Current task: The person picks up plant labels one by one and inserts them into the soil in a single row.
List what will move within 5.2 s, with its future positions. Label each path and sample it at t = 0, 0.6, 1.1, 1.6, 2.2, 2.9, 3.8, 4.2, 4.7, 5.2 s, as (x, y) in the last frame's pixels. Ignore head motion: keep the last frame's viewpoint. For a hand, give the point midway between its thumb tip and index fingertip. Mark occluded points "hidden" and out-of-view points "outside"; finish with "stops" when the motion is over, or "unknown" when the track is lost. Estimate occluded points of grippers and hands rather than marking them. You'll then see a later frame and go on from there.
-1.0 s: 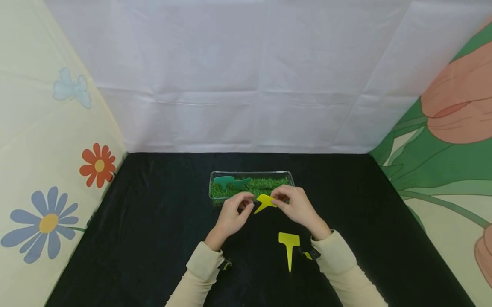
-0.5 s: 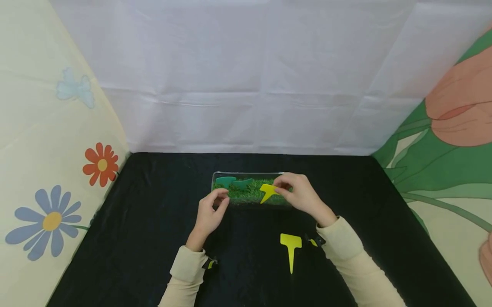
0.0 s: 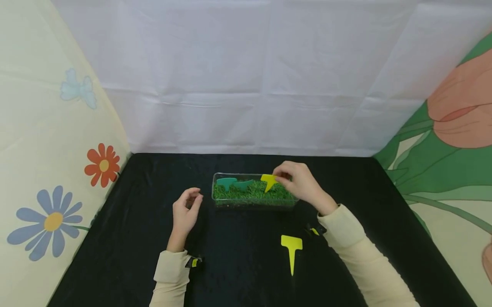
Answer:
yellow plant label: (269, 181) (264, 177) (259, 179) (259, 182) (260, 183) (261, 184) stops
left hand: (211, 194) (199, 195) (198, 196) (197, 196) (198, 198) (199, 199) (200, 200) (201, 202) (202, 204) (207, 206)
right hand: (284, 178) (276, 174) (271, 176) (270, 179) (270, 180) (272, 182) (272, 182) (278, 186) (292, 212) (298, 223)

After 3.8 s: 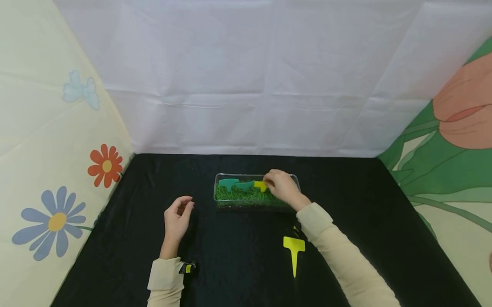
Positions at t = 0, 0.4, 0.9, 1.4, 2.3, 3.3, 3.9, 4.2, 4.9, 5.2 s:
yellow plant label: (294, 249) (294, 249) (294, 249) (294, 249) (294, 249) (294, 249) (294, 252) (294, 251) (296, 242) (290, 231)
left hand: (202, 201) (203, 203) (204, 205) (209, 207) (210, 210) (211, 210) (210, 211) (210, 210) (217, 211) (235, 212)
right hand: (274, 183) (280, 187) (294, 214) (300, 225) (310, 235) (309, 244) (309, 249) (310, 248) (312, 235) (307, 225)

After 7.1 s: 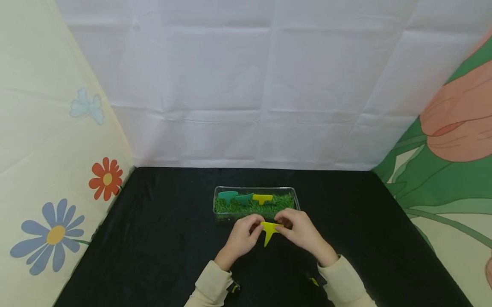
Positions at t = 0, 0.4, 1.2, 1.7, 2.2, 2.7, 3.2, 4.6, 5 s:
yellow plant label: (269, 230) (269, 230) (274, 223) (282, 208) (286, 197) (285, 195) (282, 196) (280, 198) (279, 198)
left hand: (275, 226) (275, 226) (266, 224) (243, 218) (222, 216) (217, 217) stops
right hand: (285, 226) (284, 226) (289, 221) (298, 206) (302, 194) (301, 193) (297, 193) (294, 196) (292, 195)

